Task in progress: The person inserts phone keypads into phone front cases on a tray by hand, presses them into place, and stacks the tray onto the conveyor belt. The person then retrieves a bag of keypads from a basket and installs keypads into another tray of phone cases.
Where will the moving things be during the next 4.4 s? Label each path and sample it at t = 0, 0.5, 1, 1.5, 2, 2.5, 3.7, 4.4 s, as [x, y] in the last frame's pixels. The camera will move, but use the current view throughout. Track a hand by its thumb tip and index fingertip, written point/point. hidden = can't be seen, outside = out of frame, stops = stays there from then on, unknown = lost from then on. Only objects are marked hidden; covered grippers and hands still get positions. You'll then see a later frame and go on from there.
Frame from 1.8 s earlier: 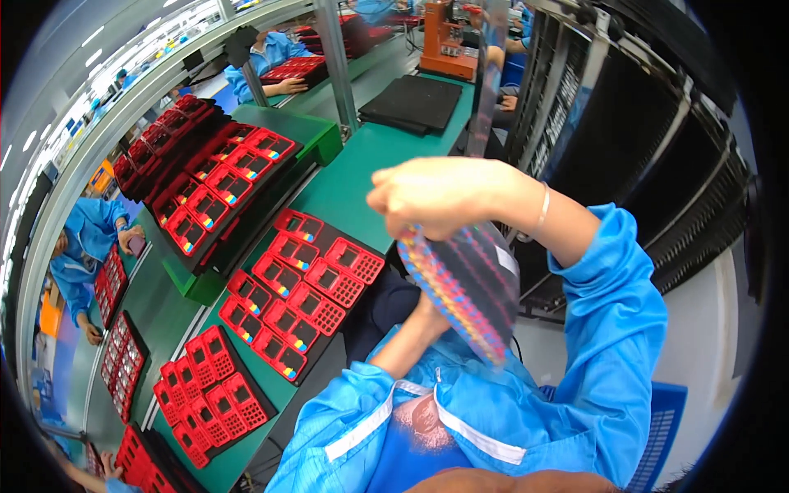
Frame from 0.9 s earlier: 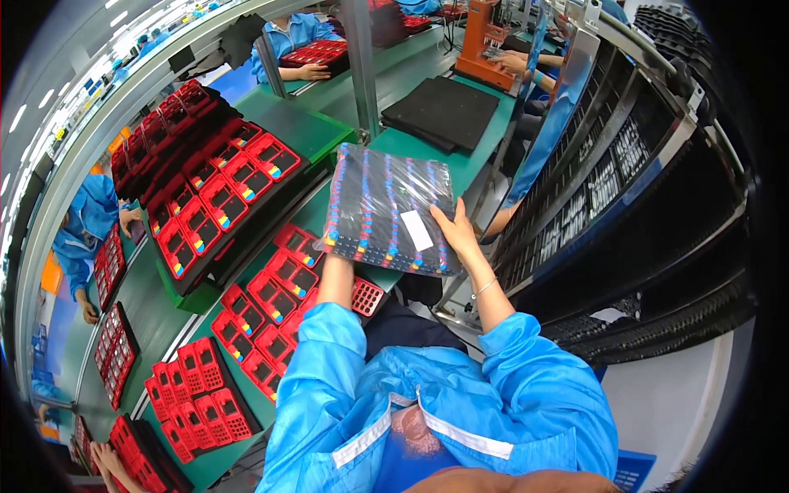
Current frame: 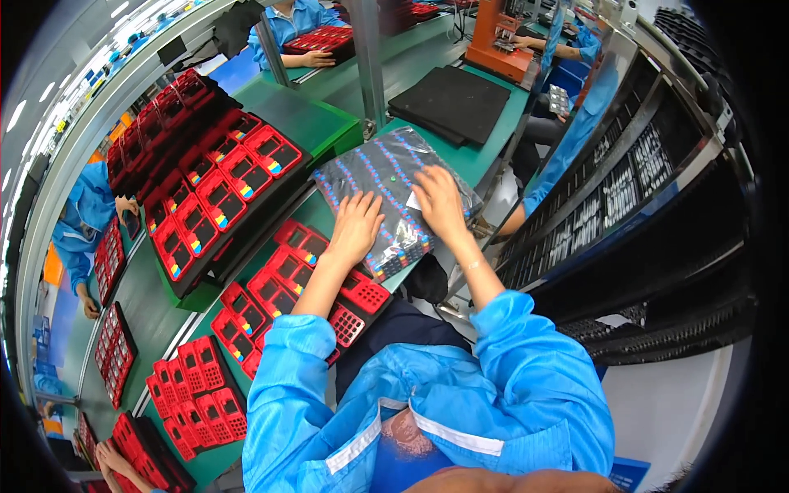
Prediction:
left hand: [377, 217]/[375, 197] [390, 190]/[386, 172] [390, 180]/[381, 182] [382, 181]/[381, 188] [382, 191]/[372, 195] [394, 194]/[383, 199] [375, 226]/[375, 215] [377, 339]/[384, 323]
right hand: [415, 192]/[420, 177] [397, 176]/[391, 168] [396, 182]/[389, 173] [386, 183]/[388, 182] [394, 169]/[395, 156] [394, 144]/[396, 145] [402, 187]/[385, 178] [402, 191]/[383, 177]

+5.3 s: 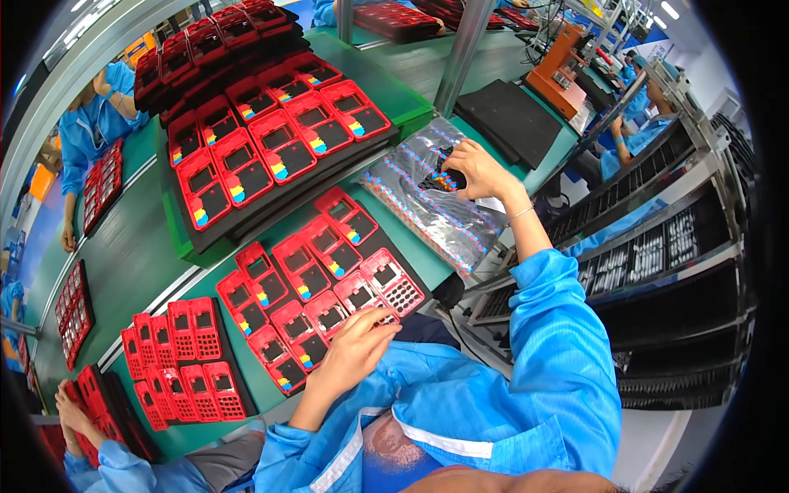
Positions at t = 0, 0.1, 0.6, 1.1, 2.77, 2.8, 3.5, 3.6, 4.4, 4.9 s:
stack of black keypads: [446, 175] [450, 173] [386, 255] [333, 341] [354, 380] [355, 380] [373, 378] [373, 378] [369, 364] [393, 375]
black keypad with colored keys: hidden hidden hidden hidden hidden hidden hidden hidden [373, 364] [400, 299]
left hand: [391, 340]/[397, 327] [387, 340]/[393, 327] [368, 308]/[343, 264] [323, 345]/[316, 324] [338, 380]/[342, 362] [337, 381]/[342, 364] [354, 375]/[360, 360] [354, 375]/[360, 360] [357, 366]/[357, 342] [404, 381]/[391, 359]
right hand: [461, 193]/[447, 170] [463, 187]/[454, 160] [398, 263]/[378, 236] [346, 355]/[323, 334] [373, 395]/[359, 378] [374, 395]/[361, 379] [386, 319]/[374, 308] [385, 316]/[372, 307] [392, 379]/[382, 359] [424, 306]/[413, 302]

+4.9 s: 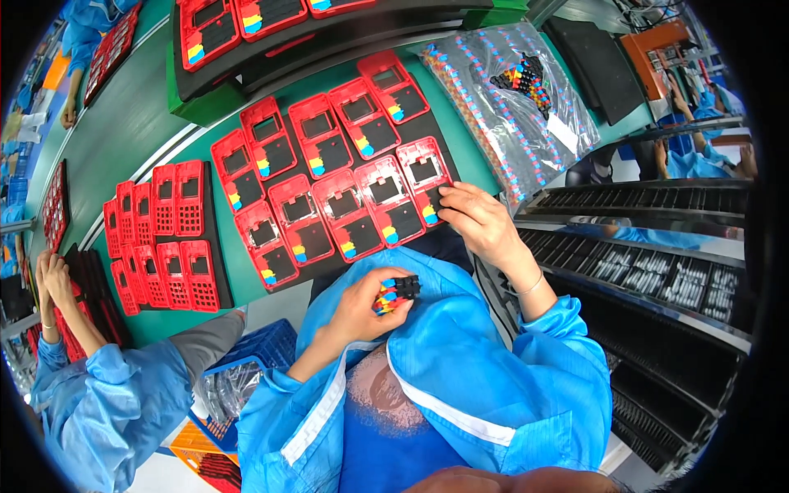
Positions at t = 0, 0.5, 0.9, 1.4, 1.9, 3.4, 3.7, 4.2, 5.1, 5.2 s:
stack of black keypads: [397, 292] hidden hidden hidden hidden hidden hidden [356, 283] hidden hidden
left hand: [408, 303]/[400, 273] [412, 271]/[406, 247] [412, 265]/[407, 223] [407, 259]/[402, 216] [398, 267]/[389, 224] [372, 271]/[368, 225] [379, 268]/[370, 223] [355, 282]/[330, 236] [340, 292]/[322, 249] [329, 297]/[308, 253]
right hand: [456, 220]/[446, 211] [441, 238]/[436, 204] [430, 237]/[424, 200] [422, 239]/[419, 204] [414, 252]/[410, 218] [388, 134]/[388, 102] [367, 163]/[365, 130] [334, 183]/[326, 149] [291, 171]/[290, 155] [289, 163]/[288, 148]

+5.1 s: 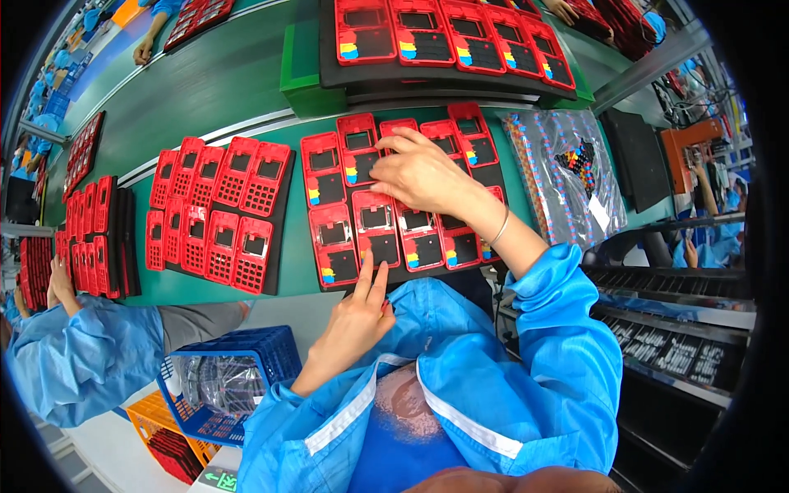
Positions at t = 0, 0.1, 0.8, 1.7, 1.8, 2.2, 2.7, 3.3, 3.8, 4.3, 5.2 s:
stack of black keypads: hidden hidden hidden hidden hidden hidden [335, 313] [302, 301] [300, 294] [316, 293] [317, 286]
left hand: [385, 309]/[382, 265] [374, 311]/[369, 265] [352, 311]/[343, 271] [353, 305]/[349, 259] [351, 303]/[346, 259] [342, 304]/[328, 260] [339, 308]/[327, 262] [302, 294]/[289, 251] [300, 289]/[291, 254] [317, 289]/[309, 249] [319, 284]/[314, 243]
right hand: [378, 187]/[380, 173] [377, 179]/[379, 166] [342, 203]/[335, 181] [369, 291]/[370, 247] [368, 290]/[367, 246] [372, 297]/[377, 249] [419, 289]/[442, 243] [433, 278]/[452, 238] [427, 200]/[442, 168] [346, 199]/[351, 161] [312, 219]/[310, 191]

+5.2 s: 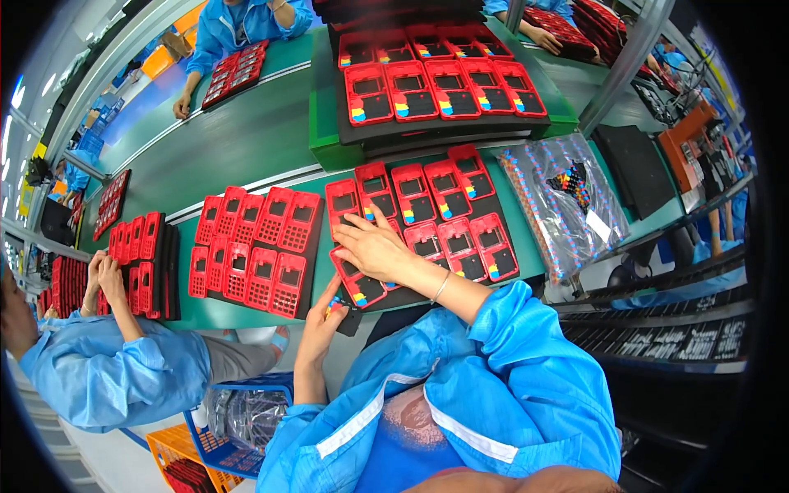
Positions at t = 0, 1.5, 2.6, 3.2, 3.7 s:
stack of black keypads: [344, 316] [290, 350] [231, 186] [193, 241] [186, 246]
black keypad with colored keys: [469, 269] [550, 304] [497, 97] stops
black keypad with colored keys: [501, 263] [599, 278] [532, 89] stops
black foam tray of red phone cases: [419, 229] [454, 231] [435, 67] stops
red phone front case: [471, 173] [471, 173] [471, 173] [453, 203] [531, 49]
left hand: [346, 313]/[341, 279] [271, 333]/[313, 269] [221, 172]/[224, 157] [189, 234]/[180, 222] [182, 241]/[178, 231]
right hand: [338, 257]/[336, 234] [555, 199]/[580, 172] [494, 137]/[495, 129] [484, 223]/[479, 212] [549, 60]/[543, 48]

